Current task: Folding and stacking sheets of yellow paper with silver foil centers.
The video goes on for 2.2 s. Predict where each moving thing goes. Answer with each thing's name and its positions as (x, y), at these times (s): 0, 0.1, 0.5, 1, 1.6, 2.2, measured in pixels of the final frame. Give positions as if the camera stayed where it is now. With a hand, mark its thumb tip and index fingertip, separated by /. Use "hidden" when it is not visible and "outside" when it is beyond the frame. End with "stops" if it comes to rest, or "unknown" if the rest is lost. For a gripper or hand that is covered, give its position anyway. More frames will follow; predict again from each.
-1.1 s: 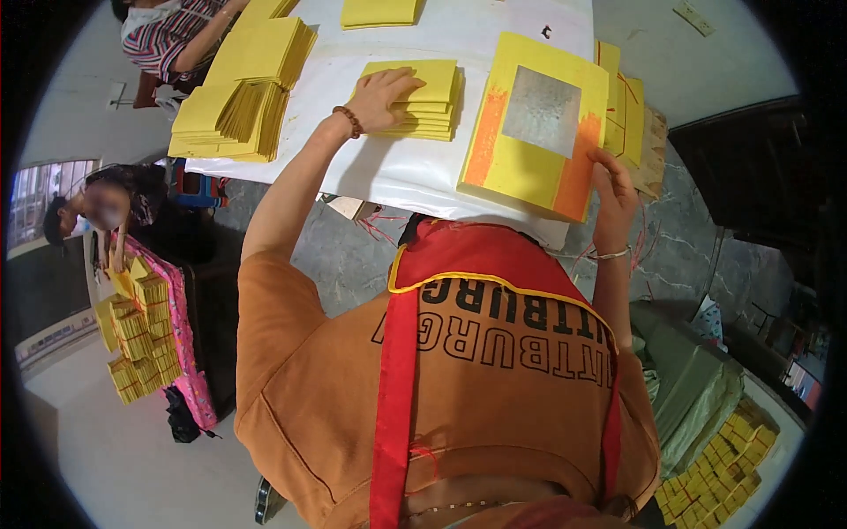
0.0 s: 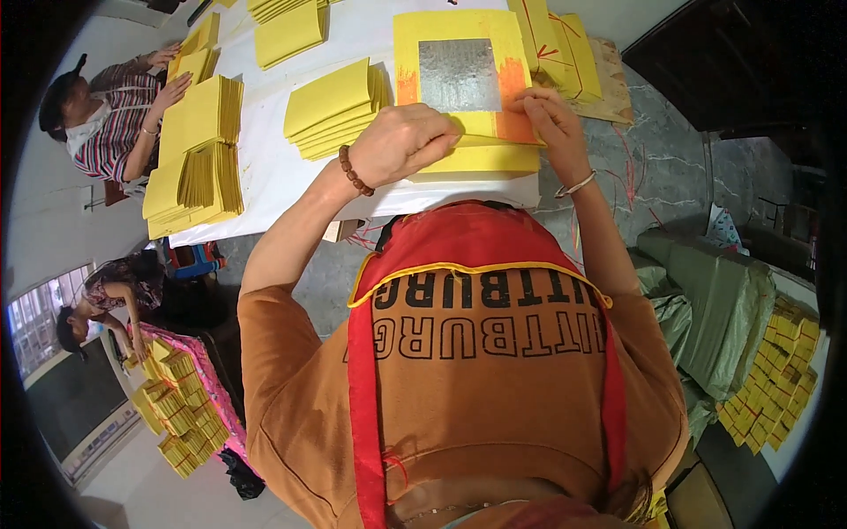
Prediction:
left hand: (453, 142)/(449, 136) (450, 136)/(448, 132) (448, 126)/(453, 120) (456, 181)/(470, 142) (447, 137)/(451, 121) (399, 121)/(424, 103)
right hand: (525, 107)/(515, 106) (530, 104)/(515, 106) (516, 137)/(513, 116) (522, 127)/(513, 116) (514, 127)/(511, 112) (519, 120)/(521, 94)

